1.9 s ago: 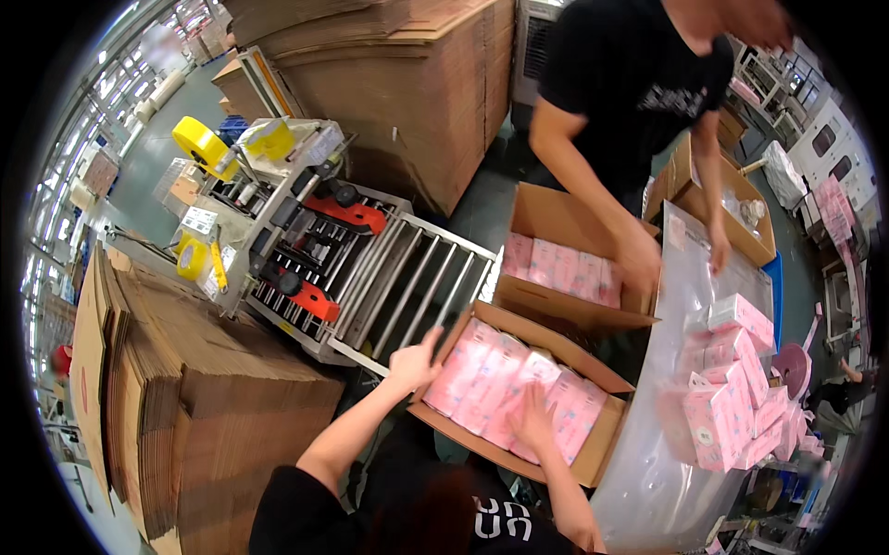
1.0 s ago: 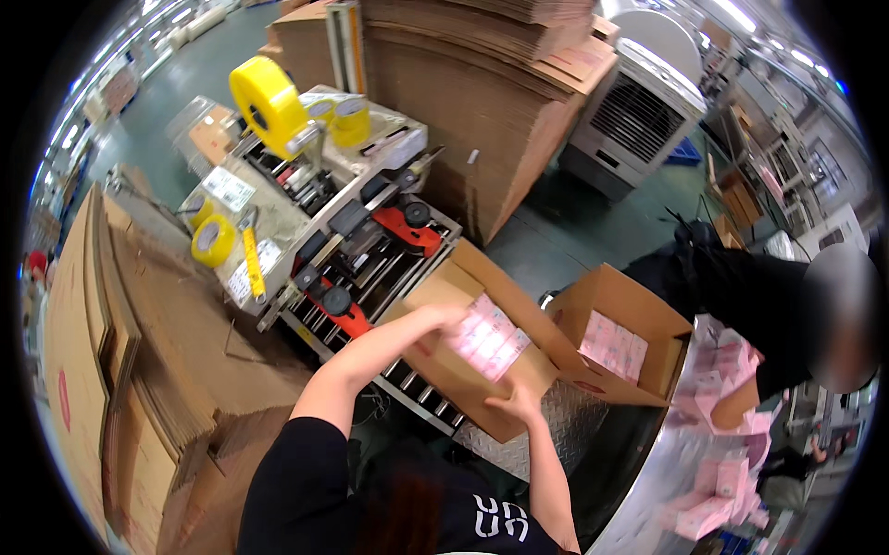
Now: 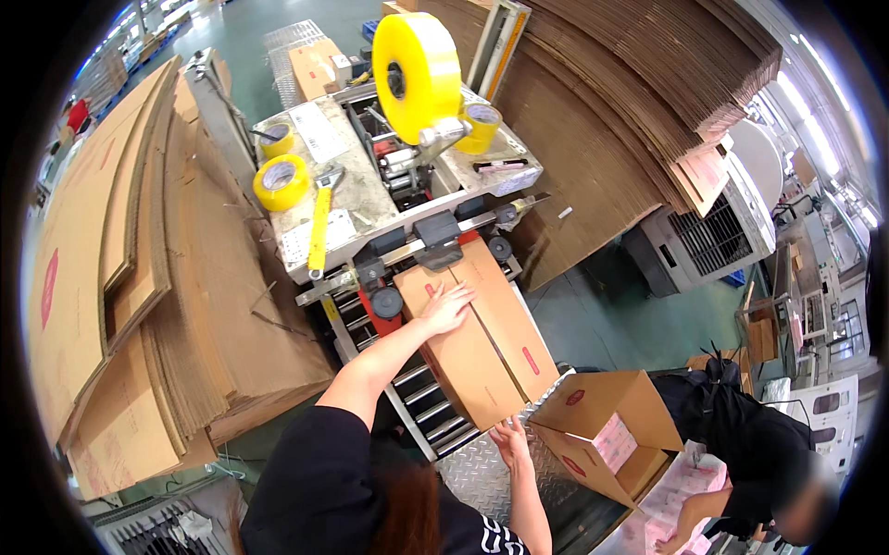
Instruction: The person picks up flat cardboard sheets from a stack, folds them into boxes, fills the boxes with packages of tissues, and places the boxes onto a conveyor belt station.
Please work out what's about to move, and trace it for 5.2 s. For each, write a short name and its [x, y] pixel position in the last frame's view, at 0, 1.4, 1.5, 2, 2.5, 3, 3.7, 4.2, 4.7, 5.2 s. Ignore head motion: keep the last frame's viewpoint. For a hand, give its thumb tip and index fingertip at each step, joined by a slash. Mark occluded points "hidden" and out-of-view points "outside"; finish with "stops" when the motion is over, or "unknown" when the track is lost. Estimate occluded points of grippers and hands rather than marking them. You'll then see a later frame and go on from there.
brown cardboard box: [475, 330] [321, 74] [321, 74] [321, 74] [321, 74] [321, 74] [321, 74] [321, 74] hidden hidden
brown cardboard box: [69, 271] outside outside outside outside outside [475, 491] [531, 550] [498, 493] [521, 511]
left hand: [467, 310]/[475, 294] outside [434, 519]/[424, 505] [460, 526]/[479, 522] [458, 552]/outside [563, 540]/[575, 539] [416, 408]/[427, 392] [477, 512]/[488, 490] [431, 431]/[438, 419] [493, 485]/[497, 457]
right hand: [497, 425]/[507, 408] outside outside outside outside outside [489, 540]/[486, 524] outside/[504, 551] [518, 540]/[542, 533] outside

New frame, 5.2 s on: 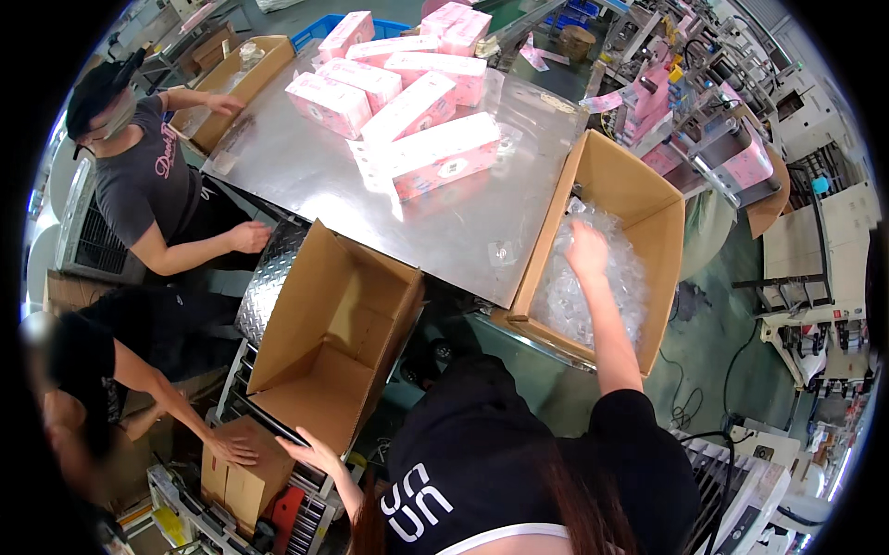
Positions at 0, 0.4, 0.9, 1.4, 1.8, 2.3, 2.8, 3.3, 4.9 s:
bunch of pink tissue packs: [431, 136] [431, 136] [431, 136] [431, 136] [412, 140] [364, 166] [377, 150] [377, 140] [268, 287]
small clear plastic piece: hidden [585, 258] [529, 229] [317, 316] hidden hidden hidden hidden hidden
left hand: [298, 428]/[277, 439] [332, 395]/[313, 380] [335, 405]/[326, 392] [304, 330]/[303, 320] [371, 179]/[367, 139] [371, 227]/[330, 197] [377, 219]/[332, 201] [392, 195]/[346, 170] [269, 403]/[257, 378]
right hand: [571, 245]/[570, 226] [577, 264]/[582, 246] [521, 231]/[527, 222] [348, 298]/[333, 272] [473, 176]/[471, 136] [424, 184]/[434, 159] [432, 118]/[448, 90] [419, 59]/[456, 37] [398, 209]/[378, 206]

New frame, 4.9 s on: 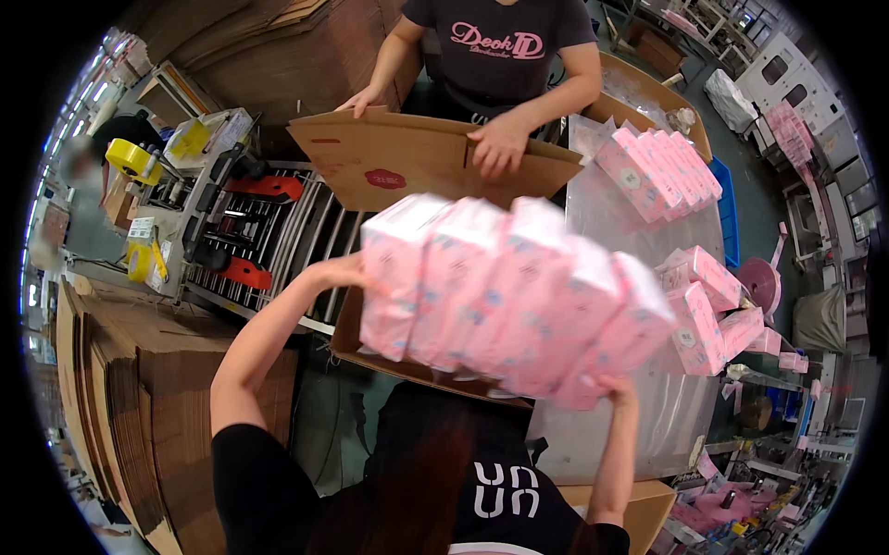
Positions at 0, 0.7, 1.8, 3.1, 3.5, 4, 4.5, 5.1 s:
bunch of pink tissue packs: [507, 298] [437, 319] [512, 339] stops
bunch of pink tissue packs: [706, 312] [706, 312] [706, 335] [685, 361] [656, 380] [609, 394] [588, 331] [421, 376]
left hand: [376, 299]/[396, 269] [423, 337]/[414, 295] [486, 333]/[490, 317] [673, 276]/[679, 247] [582, 354]/[595, 303] [555, 343]/[537, 341] [475, 308]/[487, 284] [331, 362]/[343, 335]
right hand: [589, 384]/[588, 356] [486, 353]/[487, 313] [665, 315]/[686, 306] [692, 423]/[721, 422] [641, 445]/[657, 444] [645, 445]/[630, 437] [653, 405]/[644, 380] [497, 423]/[510, 375]

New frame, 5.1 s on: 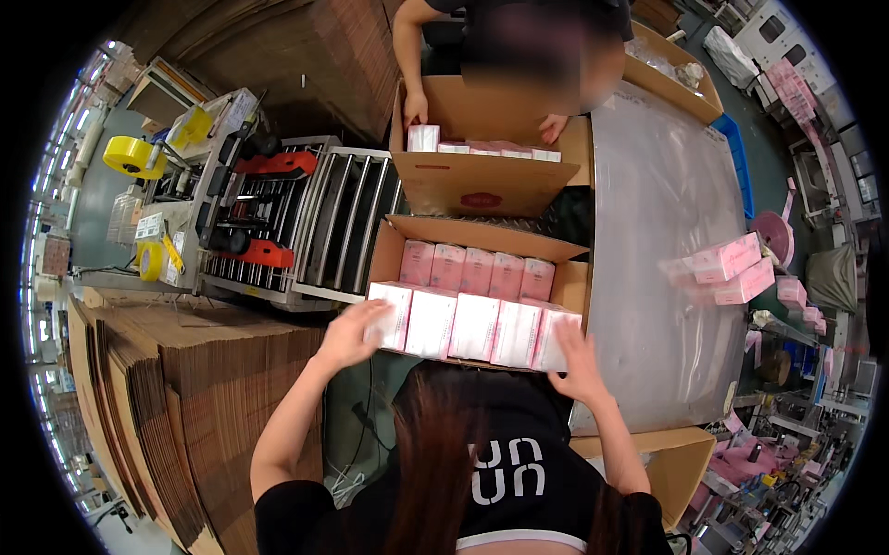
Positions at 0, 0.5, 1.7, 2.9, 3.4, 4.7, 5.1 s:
brown cardboard box: [479, 291] [479, 291] [368, 225] [315, 202] [282, 200] stops
bunch of pink tissue packs: [475, 329] [475, 286] [361, 231] hidden hidden hidden hidden
left hand: [371, 330]/[382, 299] [422, 242]/[437, 224] [317, 230]/[315, 195] [294, 202]/[297, 192] [246, 222]/[248, 208] [91, 336]/[86, 318] [89, 375]/[87, 374]
right hand: [549, 372]/[558, 321] [542, 260]/[529, 245] [422, 287]/[465, 271] [375, 245]/[386, 235] [345, 264]/[352, 251] [521, 384]/[524, 380] [515, 364]/[515, 353]

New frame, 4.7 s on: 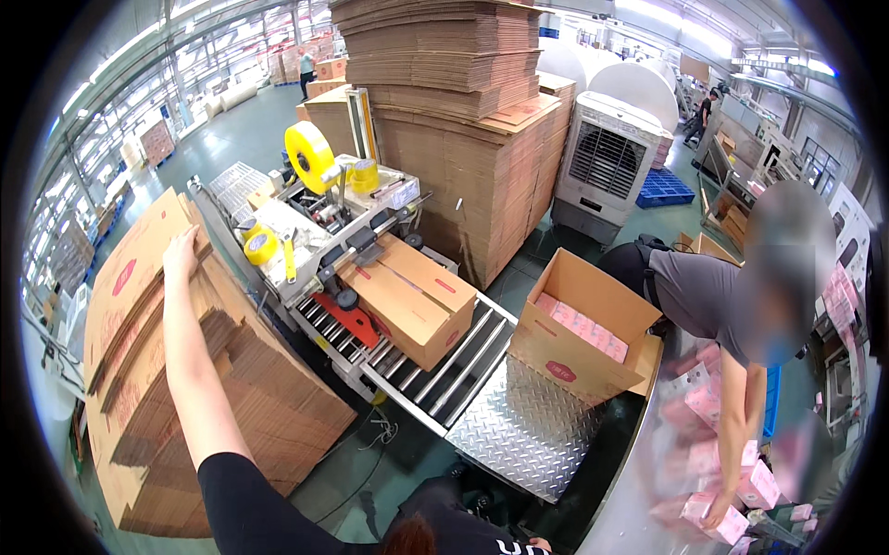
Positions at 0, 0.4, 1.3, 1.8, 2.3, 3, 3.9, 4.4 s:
brown cardboard box: [132, 275] [131, 283] [193, 381] [249, 377] [429, 443] [490, 380] [539, 397] [537, 436]
left hand: [189, 244]/[197, 226] [164, 264]/[162, 261] [228, 308]/[203, 275] [253, 277]/[231, 285] [467, 444]/[431, 450] [475, 386]/[470, 373] [460, 382]/[461, 383] [510, 452]/[513, 451]
right hand: [519, 541]/[522, 539] [525, 521]/[528, 513] [508, 514]/[512, 496] [465, 471]/[463, 451] [513, 446]/[523, 437] [605, 462]/[608, 455] [641, 430]/[653, 442] [570, 529]/[571, 501]

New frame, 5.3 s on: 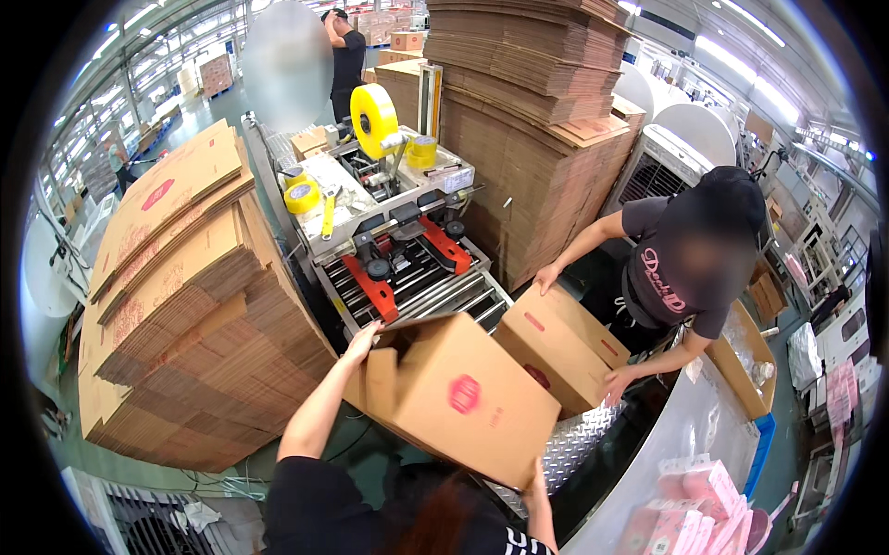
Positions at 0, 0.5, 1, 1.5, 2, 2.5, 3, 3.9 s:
brown cardboard box: [456, 395] [545, 466] [498, 428] [537, 448] [552, 452] stops
bunch of pink tissue packs: [694, 513] [694, 513] [694, 513] [694, 513] [694, 513] [694, 513] [687, 550] [662, 548]
small clear plastic piece: hidden hidden hidden outside outside [571, 497] hidden hidden
left hand: [382, 322]/[384, 324] [465, 419]/[468, 406] [417, 362]/[420, 357] [486, 410]/[494, 390] [508, 491]/[514, 497] [536, 510]/[543, 517] [605, 529]/[617, 532] [648, 530]/[665, 487]
right hand: [533, 459]/[534, 460] [477, 466]/[495, 445] [539, 506]/[559, 489] outside outside [569, 505]/[583, 498] [676, 531]/[685, 526] outside

